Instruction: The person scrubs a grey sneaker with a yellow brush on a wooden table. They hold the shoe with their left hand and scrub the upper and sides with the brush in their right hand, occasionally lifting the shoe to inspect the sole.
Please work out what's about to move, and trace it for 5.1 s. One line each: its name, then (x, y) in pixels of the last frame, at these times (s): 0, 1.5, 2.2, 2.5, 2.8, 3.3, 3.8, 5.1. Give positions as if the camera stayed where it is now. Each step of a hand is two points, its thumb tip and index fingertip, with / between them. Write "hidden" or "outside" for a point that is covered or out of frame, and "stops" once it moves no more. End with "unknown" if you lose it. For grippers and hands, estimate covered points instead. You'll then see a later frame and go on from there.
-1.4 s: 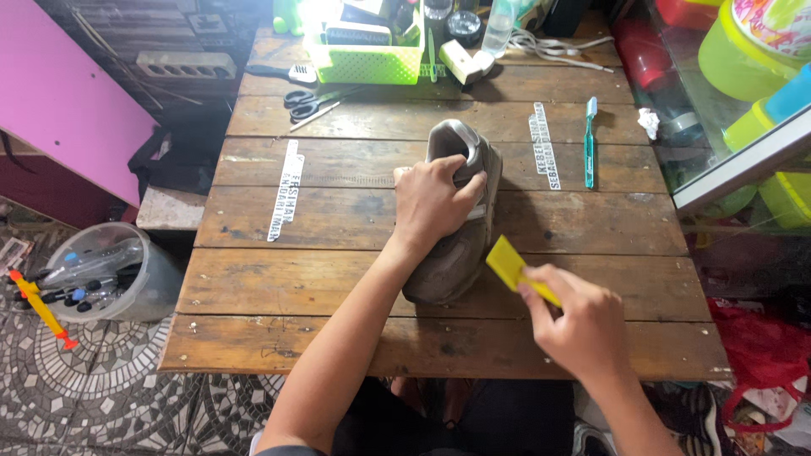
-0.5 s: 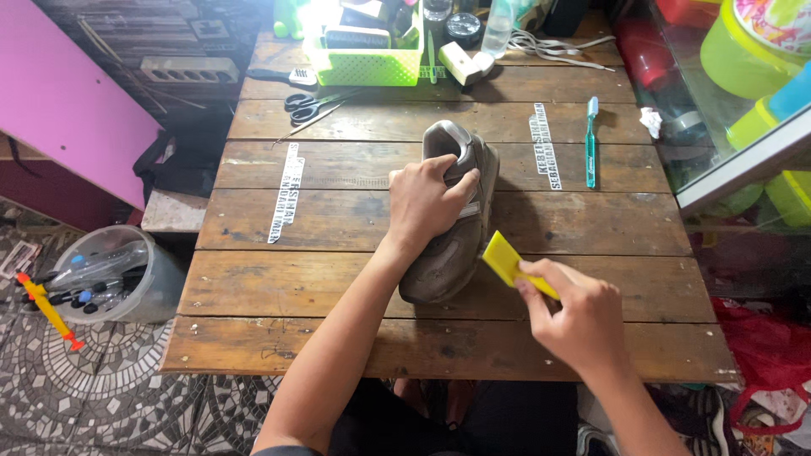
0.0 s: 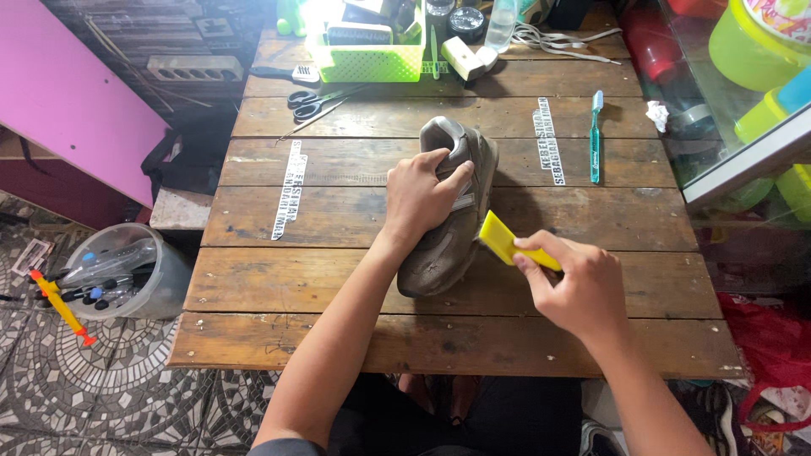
yellow scrubbing brush: (512, 244) (515, 266) (518, 288) (522, 260) (517, 285) (518, 285) (516, 279) (504, 290)
left hand: (472, 164)/(454, 158) (480, 169)/(453, 187) (486, 178)/(467, 183) (485, 174)/(464, 181) (484, 173)/(460, 188) stops
right hand: (523, 260)/(524, 255) (527, 281)/(527, 277) (528, 304)/(530, 302) (529, 276)/(530, 273) (528, 301)/(527, 298) (526, 301)/(528, 300) (527, 297)/(525, 291) (513, 307)/(512, 297)

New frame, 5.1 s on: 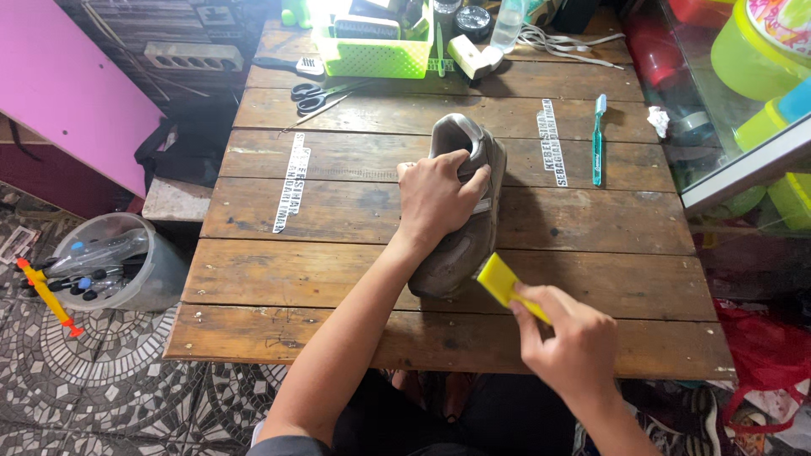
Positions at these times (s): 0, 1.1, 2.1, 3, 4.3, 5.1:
grey sneaker: (460, 208) (462, 208) (462, 208) (446, 178) (451, 179) (452, 182)
yellow scrubbing brush: (509, 288) (511, 273) (543, 217) (520, 185) (510, 245) (511, 236)
left hand: (488, 167)/(463, 184) (492, 167)/(470, 175) (491, 167)/(471, 173) (467, 131)/(450, 133) (478, 143)/(461, 142) (479, 144)/(462, 142)
right hand: (518, 304)/(517, 295) (520, 284)/(517, 277) (549, 233)/(553, 227) (531, 201)/(531, 193) (520, 259)/(517, 256) (519, 248)/(517, 245)

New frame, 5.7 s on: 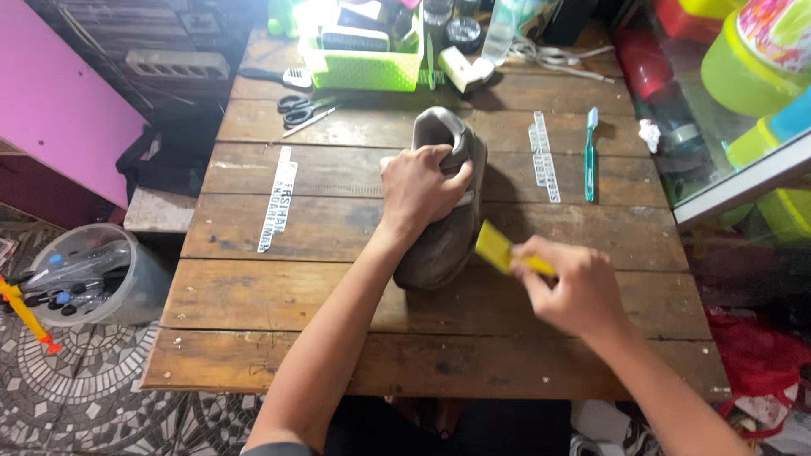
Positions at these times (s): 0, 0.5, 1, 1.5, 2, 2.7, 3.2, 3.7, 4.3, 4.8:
yellow scrubbing brush: (508, 253) (491, 257) (513, 226) (513, 244) (503, 277) (493, 294) (499, 265) (505, 245) (516, 237) (517, 243)
left hand: (472, 166)/(452, 170) (455, 155)/(438, 150) (463, 160)/(448, 156) (464, 161)/(449, 154) (473, 164)/(457, 170) (469, 165)/(450, 175) (473, 164)/(454, 173) (469, 162)/(448, 171) stops
right hand: (519, 270)/(521, 266) (495, 268)/(497, 263) (521, 242)/(524, 238) (526, 259)/(528, 262) (517, 292)/(514, 286) (503, 306)/(505, 311) (509, 283)/(511, 283) (514, 260)/(515, 257) (528, 251)/(530, 247) (528, 260)/(528, 255)

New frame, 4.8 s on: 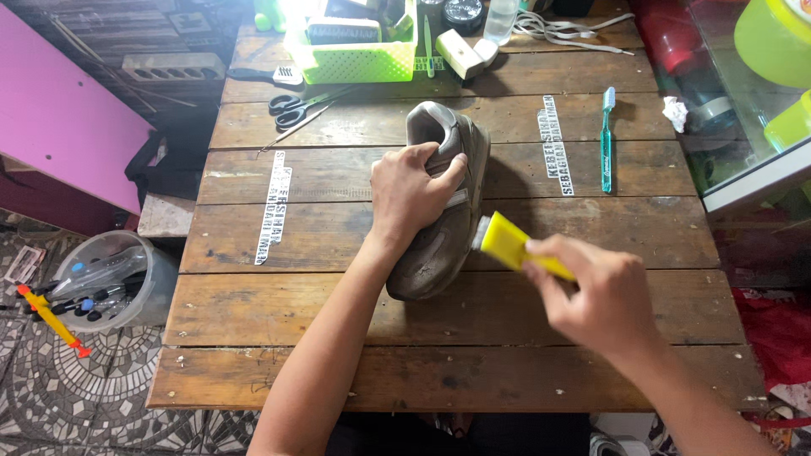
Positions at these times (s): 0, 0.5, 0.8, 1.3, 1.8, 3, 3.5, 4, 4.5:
yellow scrubbing brush: (520, 248) (496, 289) (512, 237) (508, 254) (486, 301) (476, 312) (473, 304) (473, 302) (462, 302)
right hand: (532, 267)/(532, 261) (510, 301)/(510, 303) (524, 252)/(525, 248) (518, 273)/(519, 268) (494, 321)/(497, 317) (488, 330)/(487, 328) (490, 325)/(493, 317) (489, 313)/(486, 309) (472, 315)/(479, 315)

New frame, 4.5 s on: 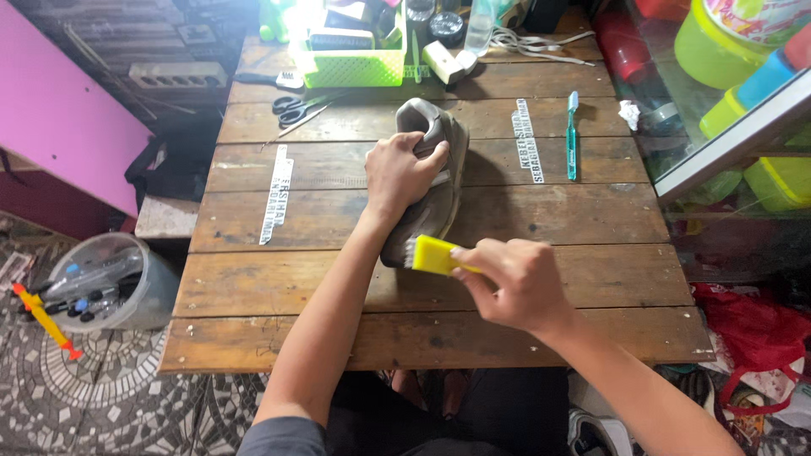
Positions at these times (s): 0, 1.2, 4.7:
yellow scrubbing brush: (446, 258) (544, 161) (431, 200)
right hand: (454, 269)/(460, 269) (544, 174)/(549, 168) (446, 219)/(449, 219)

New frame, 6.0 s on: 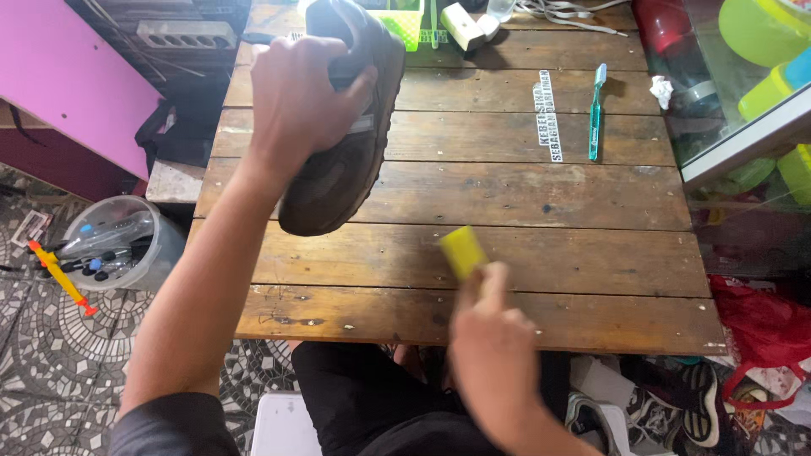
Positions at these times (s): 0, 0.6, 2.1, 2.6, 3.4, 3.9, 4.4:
grey sneaker: (345, 117) (427, 167) (422, 164) (418, 166) (423, 164) (412, 166) (417, 169)
yellow scrubbing brush: (469, 262) (509, 174) (501, 90) (475, 91) (493, 93) (438, 118) (408, 162)
left hand: (373, 70)/(328, 95) (443, 125)/(440, 136) (431, 120)/(431, 136) (404, 100)/(419, 138) (406, 97)/(433, 140) (405, 96)/(418, 139) (404, 98)/(423, 139)
right hand: (469, 312)/(471, 282) (509, 199)/(517, 181) (507, 104)/(509, 107) (486, 103)/(485, 107) (504, 96)/(508, 102) (457, 125)/(456, 134) (427, 161)/(434, 167)

